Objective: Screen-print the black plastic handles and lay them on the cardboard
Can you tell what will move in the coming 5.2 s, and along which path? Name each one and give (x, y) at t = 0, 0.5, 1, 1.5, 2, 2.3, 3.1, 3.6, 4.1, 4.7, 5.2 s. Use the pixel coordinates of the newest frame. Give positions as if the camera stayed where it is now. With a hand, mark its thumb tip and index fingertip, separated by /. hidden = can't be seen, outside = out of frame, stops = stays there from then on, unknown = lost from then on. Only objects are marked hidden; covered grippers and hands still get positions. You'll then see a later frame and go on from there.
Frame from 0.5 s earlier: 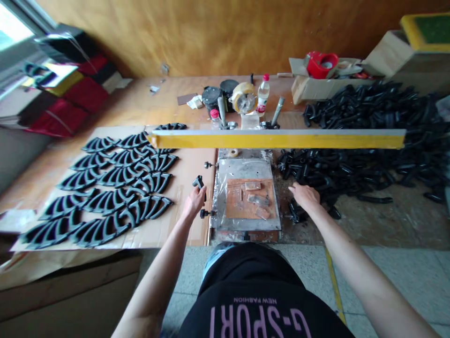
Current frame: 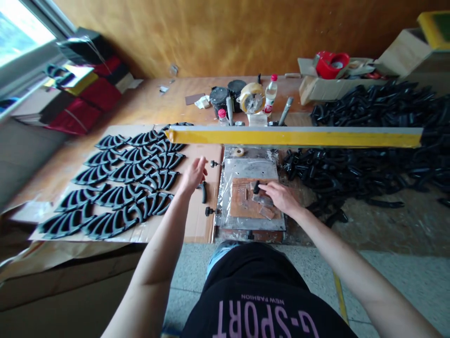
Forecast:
hinged screen-printing frame: (281, 138) (259, 193) (255, 192) (255, 193) (281, 142) (269, 132) (269, 132) (284, 135) (261, 190) (254, 192) (254, 193)
clear ink-covered squeegee: (257, 120) (257, 120) (252, 188) (252, 179) (256, 120) (256, 120) (256, 120) (256, 120) (256, 120) (251, 185) (251, 189)
black plastic handle: (261, 190) hidden hidden hidden (260, 193) (253, 190) (196, 191) (191, 194) stops
black plastic handle: hidden hidden hidden hidden hidden hidden (282, 188) (255, 192) hidden hidden hidden
left hand: (205, 159)/(206, 163) (217, 187)/(222, 185) (226, 199)/(223, 192) (226, 198)/(222, 190) (195, 143)/(212, 143) (244, 188)/(250, 194) (205, 193)/(204, 195) (197, 132)/(210, 149) (210, 178)/(219, 177) (225, 199)/(223, 190) (225, 197)/(223, 189)
right hand: (270, 192)/(261, 186) (284, 181)/(277, 176) (263, 197)/(257, 199) (253, 192)/(247, 186) (273, 178)/(278, 181) (259, 191)/(259, 192) (280, 193)/(280, 190) (255, 194)/(262, 192) unknown

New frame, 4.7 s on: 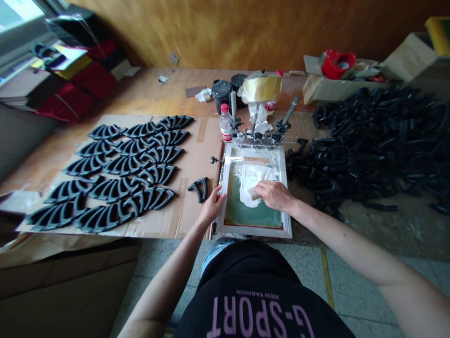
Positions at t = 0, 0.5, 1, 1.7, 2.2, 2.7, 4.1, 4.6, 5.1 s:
hinged screen-printing frame: (254, 191) (254, 192) (279, 158) (292, 138) (292, 138) (264, 190) (276, 164) (278, 134) (278, 134)
clear ink-covered squeegee: (253, 184) (253, 187) (261, 117) stops
black plastic handle: hidden hidden (260, 192) (186, 191) (188, 194) (191, 197) stops
black plastic handle: hidden hidden hidden (296, 213) (280, 190) hidden (260, 193) (232, 204) (186, 199)
left hand: (225, 196)/(223, 188) (225, 194)/(223, 187) (202, 142)/(217, 144) (198, 190)/(203, 199) (202, 177)/(203, 187) (211, 174)/(223, 175) (198, 147)/(215, 148) (234, 203)/(240, 209) (192, 199)/(196, 214)
right hand: (261, 192)/(257, 194) (255, 198)/(250, 195) (285, 165)/(287, 167) (294, 204)/(290, 207) (281, 194)/(278, 189) unknown

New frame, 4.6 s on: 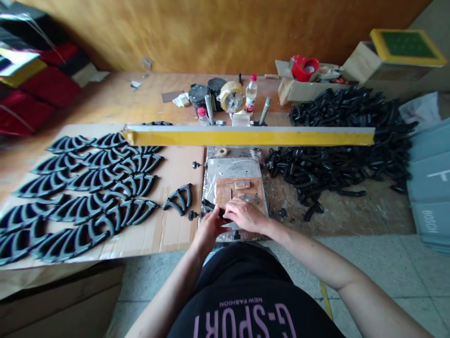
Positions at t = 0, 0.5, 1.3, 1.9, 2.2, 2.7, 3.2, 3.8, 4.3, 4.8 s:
hinged screen-printing frame: (246, 137) (246, 137) (245, 193) (239, 191) (239, 191) (250, 179) (265, 132) stops
clear ink-covered squeegee: (241, 120) (241, 120) (241, 120) (235, 191) (236, 193) (238, 134) stops
black plastic handle: (188, 194) (188, 194) (188, 194) (188, 194) (188, 194) (188, 194) (188, 194) (188, 194) (185, 189) (182, 187)
black plastic handle: (181, 198) (181, 198) (181, 198) (181, 198) (181, 198) (181, 198) (181, 198) (181, 198) (176, 194) (173, 190)
black plastic handle: (175, 204) (175, 204) (175, 204) (175, 204) (175, 204) (175, 204) (175, 204) (166, 207) (167, 202) (162, 199)
black plastic handle: (214, 208) (168, 209) (153, 222) (153, 222) (153, 222) (153, 222) (153, 222) (146, 222) (142, 216) (131, 211)
black plastic handle: hidden (300, 165) hidden hidden hidden hidden (232, 191) (163, 225) (162, 222) (161, 220)
left hand: (217, 207)/(224, 212) (175, 208)/(180, 223) (189, 188)/(202, 187) (209, 204)/(206, 196) (209, 205)/(205, 197) (175, 176)/(196, 176) (218, 196)/(226, 198) (171, 220)/(179, 229) unknown
right hand: (230, 205)/(233, 208) (299, 167)/(296, 169) (270, 172)/(268, 174) (245, 202)/(242, 204) (243, 201)/(236, 201) (267, 142)/(267, 138) (237, 195)/(241, 197) (179, 214)/(177, 208) (170, 222)/(174, 211) (168, 221)/(170, 208)

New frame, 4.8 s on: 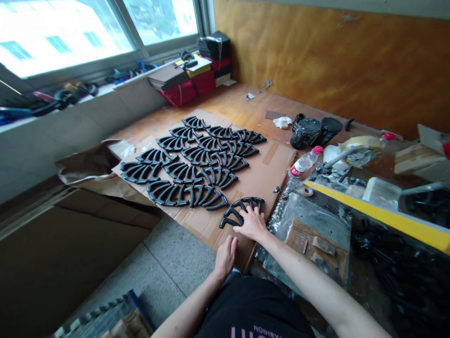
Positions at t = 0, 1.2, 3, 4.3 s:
hinged screen-printing frame: (380, 208) (380, 208) (380, 208) (306, 245)
clear ink-covered squeegee: (381, 195) (381, 195) (381, 195) (343, 226)
black plastic handle: (259, 204) (285, 149) hidden (316, 170)
black plastic handle: (252, 203) (280, 146) hidden (311, 167)
black plastic handle: (243, 207) (273, 143) hidden (306, 165)
black plastic handle: (236, 213) (266, 141) hidden (301, 164)
black plastic handle: (229, 222) (261, 140) hidden (295, 164)
left hand: (235, 238)/(238, 246) (243, 222)/(245, 223) unknown
right hand: (235, 228)/(240, 215) (260, 151)/(268, 148) (396, 293)/(380, 276) (342, 236)/(350, 223)

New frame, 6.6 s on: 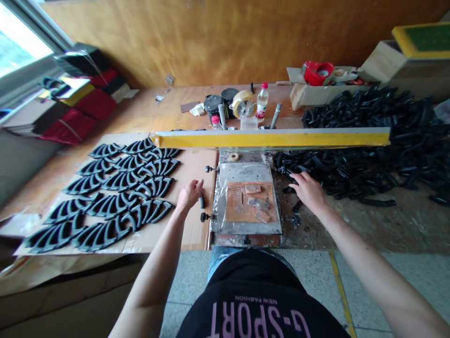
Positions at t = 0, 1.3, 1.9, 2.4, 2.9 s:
hinged screen-printing frame: (266, 139) (252, 199) (263, 177) (253, 199) (249, 197)
clear ink-covered squeegee: (249, 124) (249, 124) (249, 124) (249, 124) (249, 194)
left hand: (205, 180)/(204, 186) (214, 193)/(217, 188) (196, 164)/(209, 162) (214, 191)/(216, 185) (221, 198)/(217, 189)
right hand: (290, 185)/(288, 179) (285, 176)/(279, 176) (239, 226)/(235, 210) (275, 167)/(276, 154) (260, 201)/(254, 205)

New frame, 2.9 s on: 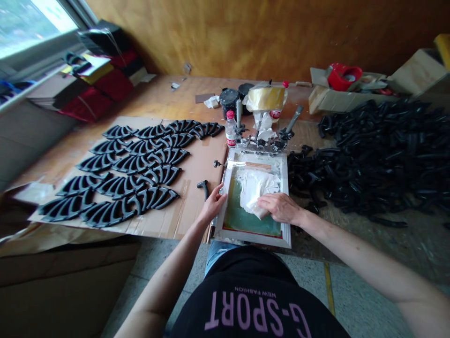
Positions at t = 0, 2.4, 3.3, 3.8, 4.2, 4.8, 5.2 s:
hinged screen-printing frame: (255, 197) (278, 146) stops
clear ink-covered squeegee: (256, 195) (270, 128) stops
white tissue: hidden hidden hidden (316, 143) (322, 182) (275, 207) (279, 214)
right hand: (267, 204)/(260, 207) (299, 149)/(295, 151) unknown

